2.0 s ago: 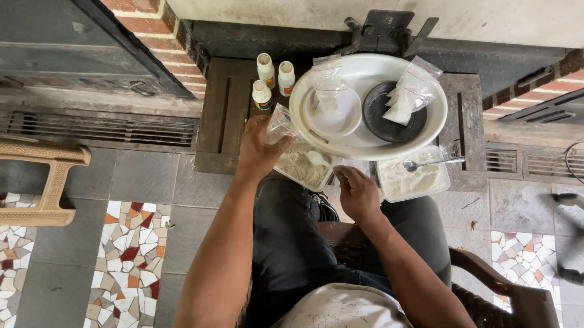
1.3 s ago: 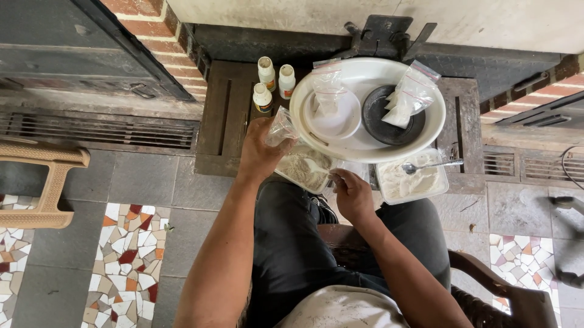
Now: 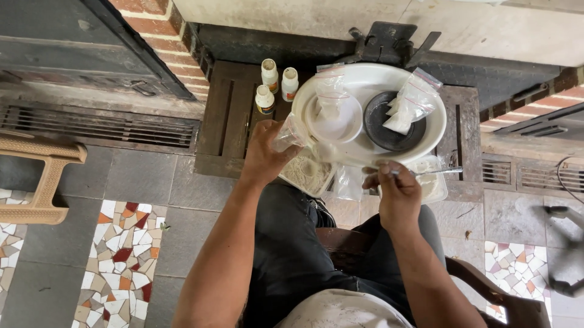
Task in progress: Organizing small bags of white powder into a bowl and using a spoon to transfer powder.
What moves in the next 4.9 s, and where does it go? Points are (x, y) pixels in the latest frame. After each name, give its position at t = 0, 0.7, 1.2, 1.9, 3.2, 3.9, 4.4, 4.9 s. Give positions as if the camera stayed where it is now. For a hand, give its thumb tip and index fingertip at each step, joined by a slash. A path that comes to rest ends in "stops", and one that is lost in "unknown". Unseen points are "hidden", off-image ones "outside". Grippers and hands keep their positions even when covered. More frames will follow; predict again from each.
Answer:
white plastic spoon: (351, 161) (329, 154) (353, 161) (317, 170) (348, 147) (328, 144) (336, 146) (314, 166)
right hand: (382, 167)/(376, 162) (339, 156)/(333, 155) (382, 170)/(375, 167) (327, 175)/(325, 172) (385, 150)/(377, 145) (345, 147)/(340, 151) (359, 159)/(350, 155) (324, 171)/(324, 168)

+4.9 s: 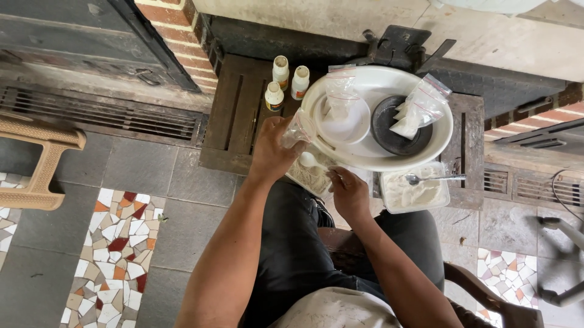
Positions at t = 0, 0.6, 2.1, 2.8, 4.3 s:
small clear zip bag: (297, 129) (299, 131) (298, 132) (298, 132) (308, 143)
white plastic spoon: (321, 167) (331, 170) (329, 172) (338, 170) (337, 158)
left hand: (304, 144)/(297, 118) (306, 144)/(299, 117) (306, 146)/(299, 119) (306, 147)/(299, 119) (314, 155)/(310, 125)
right hand: (332, 172)/(331, 169) (340, 176)/(336, 172) (340, 176)/(336, 173) (358, 176)/(351, 172) (351, 160)/(345, 158)

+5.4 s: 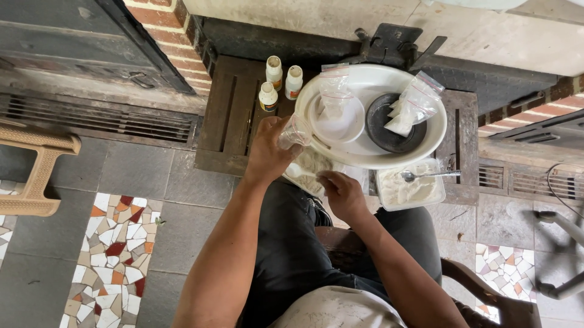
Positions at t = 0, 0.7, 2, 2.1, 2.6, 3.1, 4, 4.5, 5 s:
white plastic spoon: (310, 175) (332, 173) (330, 173) (331, 172) (346, 168) (353, 148) (348, 149) (321, 171) (309, 167)
right hand: (320, 177)/(317, 175) (343, 179)/(340, 177) (341, 177)/(338, 173) (343, 176)/(340, 172) (373, 169)/(365, 168) (386, 148)/(378, 148) (370, 159)/(366, 157) (333, 172)/(330, 170) (314, 175)/(311, 171)

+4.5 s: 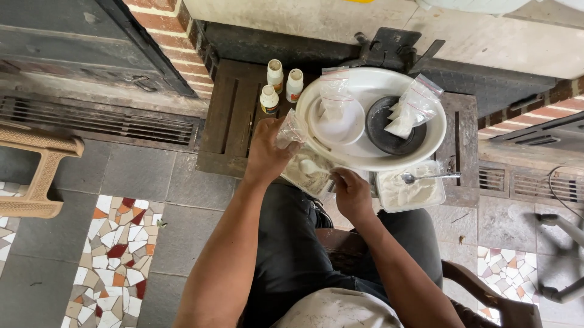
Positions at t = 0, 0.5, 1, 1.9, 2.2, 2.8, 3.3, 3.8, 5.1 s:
small clear zip bag: (289, 130) (290, 131) (291, 132) (293, 131) (293, 131) (294, 132) (301, 136) (302, 138) (289, 131)
white plastic spoon: (322, 171) (310, 168) (321, 173) (322, 168) (324, 170) (365, 146) (354, 134) (330, 155) (313, 180)
left hand: (300, 145)/(290, 116) (300, 145)/(290, 116) (300, 145)/(292, 116) (301, 145)/(292, 116) (302, 147)/(292, 117) (304, 145)/(295, 118) (308, 149)/(302, 122) (309, 151)/(303, 119) (300, 142)/(289, 112)
right hand: (334, 173)/(332, 171) (315, 175)/(312, 172) (332, 179)/(327, 175) (335, 172)/(330, 170) (342, 172)/(335, 169) (401, 148)/(394, 147) (384, 135)/(377, 136) (339, 158)/(336, 156) (329, 185)/(328, 172)

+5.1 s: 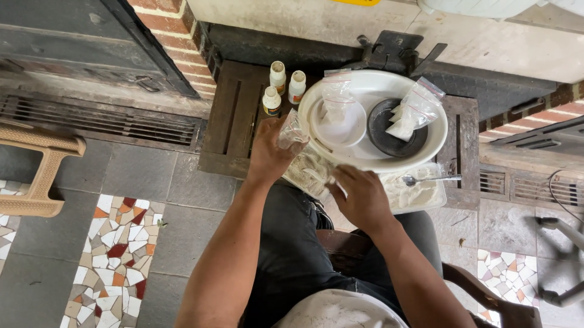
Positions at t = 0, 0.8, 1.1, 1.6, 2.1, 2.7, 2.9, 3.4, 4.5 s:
small clear zip bag: (291, 131) (294, 136) (302, 137) (338, 128) (307, 145) (303, 142) (303, 144) (298, 141) (282, 126)
white plastic spoon: (318, 179) (318, 179) (318, 179) (318, 179) (318, 179) (318, 179) (318, 179) (318, 179) (305, 162)
left hand: (302, 142)/(291, 113) (307, 144)/(301, 120) (313, 153)/(302, 130) (306, 152)/(296, 130) (318, 168)/(309, 126) (320, 157)/(320, 128) (322, 158)/(319, 131) (318, 153)/(311, 132) (295, 132)/(277, 113)
right hand: (330, 185)/(329, 173) (302, 141)/(304, 131) (309, 128)/(308, 127) (349, 124)/(348, 126) (312, 149)/(310, 147) (307, 144)/(309, 142) (311, 143)/(313, 138) (341, 158)/(349, 142) (308, 168)/(306, 164)

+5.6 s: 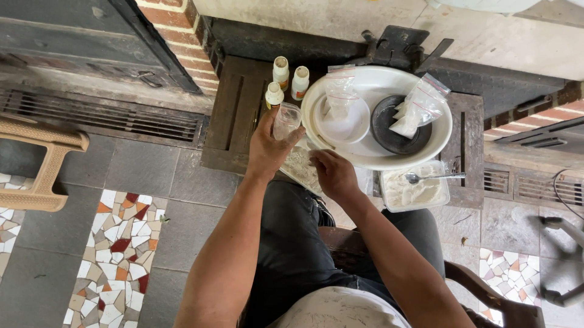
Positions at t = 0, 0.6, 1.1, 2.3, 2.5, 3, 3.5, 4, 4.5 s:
white plastic spoon: (308, 151) (307, 163) (323, 164) (336, 171) (333, 174) (331, 178) (335, 172) stops
left hand: (302, 127)/(279, 105) (303, 128)/(279, 105) (302, 129)/(281, 108) (307, 130)/(284, 108) (306, 131)/(284, 108) (308, 133)/(284, 109) (307, 136)/(285, 111) (306, 134)/(287, 110) (306, 136)/(291, 113)
right hand: (313, 158)/(310, 157) (310, 168)/(309, 165) (328, 164)/(327, 164) (340, 173)/(340, 172) (336, 175)/(337, 173) (337, 175)/(337, 173) (340, 170)/(341, 171) (346, 168)/(344, 170) (347, 164)/(343, 167)

